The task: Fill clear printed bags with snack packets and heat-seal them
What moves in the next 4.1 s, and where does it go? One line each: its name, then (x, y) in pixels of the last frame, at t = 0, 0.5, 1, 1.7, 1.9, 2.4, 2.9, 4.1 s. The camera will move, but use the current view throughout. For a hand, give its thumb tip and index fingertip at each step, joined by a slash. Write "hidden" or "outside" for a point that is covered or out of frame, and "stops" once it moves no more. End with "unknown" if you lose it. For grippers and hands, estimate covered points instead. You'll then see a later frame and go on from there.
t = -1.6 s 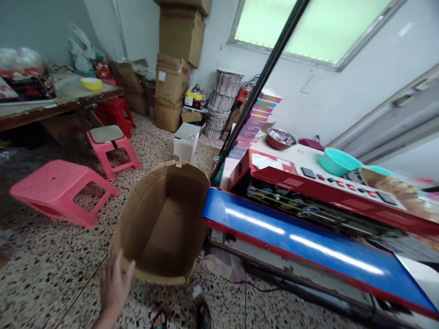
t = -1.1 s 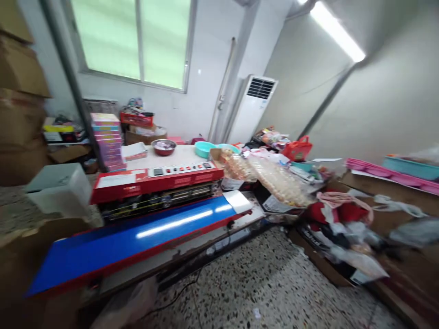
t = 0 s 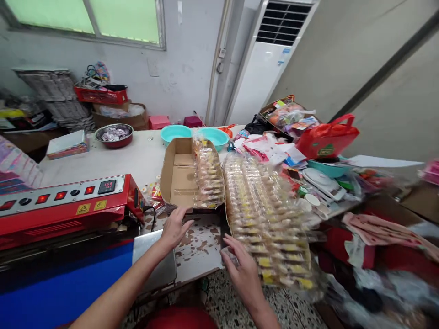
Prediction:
clear bag with fries-shaped items: hidden (214, 196) (202, 187) (148, 245) (146, 247) (143, 254) (143, 258) (146, 267)
left hand: (191, 220)/(192, 209) (206, 208)/(209, 204) (198, 175)/(194, 178) (152, 238)/(147, 223) (149, 237)/(145, 226) (150, 243)/(145, 233) (144, 242)/(141, 234) (150, 248)/(147, 236)
right hand: (225, 251)/(223, 238) (225, 208)/(221, 203) (217, 178)/(224, 181) (155, 227)/(168, 210) (153, 229)/(167, 213) (150, 237)/(162, 217) (157, 243)/(166, 209) unknown

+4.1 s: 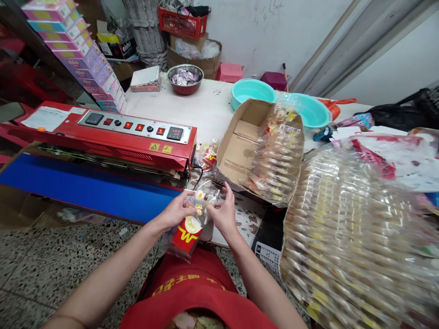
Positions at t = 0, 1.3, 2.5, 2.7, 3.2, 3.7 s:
clear bag with fries-shaped items: (192, 222) (194, 219) (188, 223) (184, 224) (187, 224) (176, 215)
left hand: (201, 210)/(197, 195) (200, 208)/(196, 194) (193, 183)/(192, 186) (189, 182)/(188, 185) (187, 181)/(186, 185) (174, 183)/(169, 181)

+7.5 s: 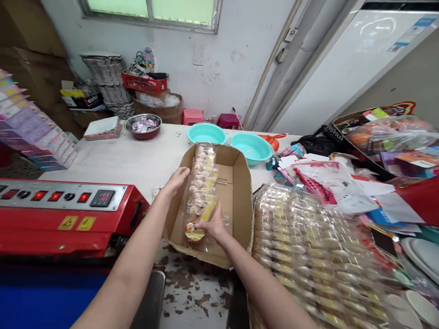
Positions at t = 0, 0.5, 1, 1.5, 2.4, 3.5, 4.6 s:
clear bag with fries-shaped items: (197, 228) (191, 236) (165, 277) outside outside outside outside
left hand: (191, 169)/(190, 169) (191, 215)/(196, 208) (179, 240)/(181, 206) outside/(93, 306) (19, 312)/(18, 306) outside/(108, 311) (120, 303)/(126, 304)
right hand: (194, 223)/(215, 199) (207, 219)/(205, 207) (215, 222)/(223, 223) (140, 303)/(148, 295) (148, 311)/(163, 313) (150, 286)/(153, 282) (145, 304)/(158, 275)

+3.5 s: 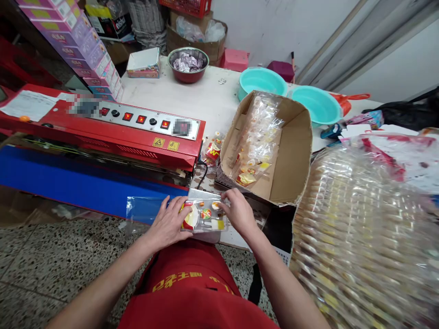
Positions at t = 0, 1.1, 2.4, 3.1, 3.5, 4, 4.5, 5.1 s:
clear bag with fries-shaped items: (195, 216) (201, 219) (204, 230) (152, 205) (108, 190) (108, 190) (108, 190) hidden
clear bag with fries-shaped items: (250, 173) (250, 173) (250, 173) (253, 168) (257, 167) (253, 215) (219, 230) (205, 231)
left hand: (189, 232)/(191, 210) (204, 207)/(205, 209) (204, 181)/(200, 187) (144, 176)/(136, 174) (195, 197)/(194, 192) (258, 162)/(253, 167) (213, 206)/(207, 206) (198, 190)/(193, 190)
right hand: (221, 203)/(223, 201) (220, 211)/(223, 198) (214, 192)/(216, 191) (248, 161)/(261, 150) (271, 162)/(277, 166) (281, 185)/(276, 184) (228, 201)/(230, 204) (216, 196)/(218, 197)

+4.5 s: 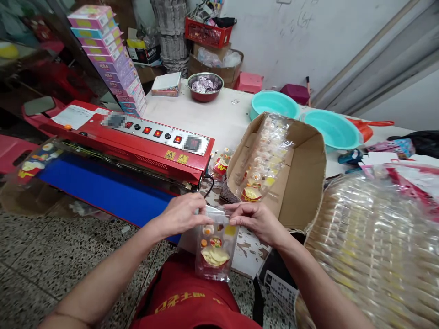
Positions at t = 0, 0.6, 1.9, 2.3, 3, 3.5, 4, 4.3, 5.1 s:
clear bag with fries-shaped items: (216, 247) (203, 245) (126, 199) (126, 199) (126, 199) hidden hidden hidden hidden
clear bag with fries-shaped items: (254, 187) (254, 187) (258, 183) (252, 221) (175, 225) (130, 199) (130, 199) (130, 199) hidden
clear bag with fries-shaped items: hidden hidden hidden (257, 176) (257, 176) (259, 175) (250, 211) (219, 229) (183, 231)
left hand: (213, 221)/(207, 220) (200, 203)/(196, 202) (174, 197)/(170, 190) (245, 193)/(243, 183) (179, 194)/(175, 191) (175, 202)/(172, 195) (248, 219)/(246, 201) (222, 231)/(223, 216) (194, 191)/(190, 194)
right hand: (228, 218)/(231, 222) (217, 211)/(220, 212) (270, 176)/(279, 180) (275, 206)/(270, 205) (197, 186)/(204, 187) (272, 171)/(282, 172) (288, 210)/(284, 197) (260, 209)/(259, 211) (206, 197)/(212, 194)

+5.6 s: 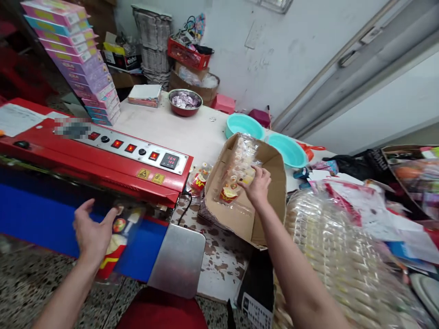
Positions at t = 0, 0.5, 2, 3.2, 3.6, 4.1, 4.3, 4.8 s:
clear bag with fries-shaped items: (115, 241) (38, 223) hidden hidden hidden hidden hidden hidden
clear bag with fries-shaped items: (233, 186) (247, 210) (47, 223) hidden hidden hidden hidden hidden
clear bag with fries-shaped items: hidden hidden (247, 196) (115, 228) (61, 222) (61, 222) (61, 222) hidden
clear bag with fries-shaped items: hidden hidden hidden (235, 178) (240, 179) (188, 270) (172, 271) (129, 247)
left hand: (120, 209)/(101, 203) (208, 233)/(197, 199) (200, 228)/(191, 201) (119, 210)/(95, 203) (175, 227)/(172, 212) (186, 212)/(186, 218) (170, 213)/(167, 217) (123, 210)/(100, 204)
right hand: (235, 180)/(244, 172) (269, 209)/(267, 207) (271, 196)/(268, 195) (243, 169)/(252, 164) (260, 177)/(262, 177) (202, 225)/(205, 224) (184, 219)/(190, 215) (239, 171)/(251, 161)

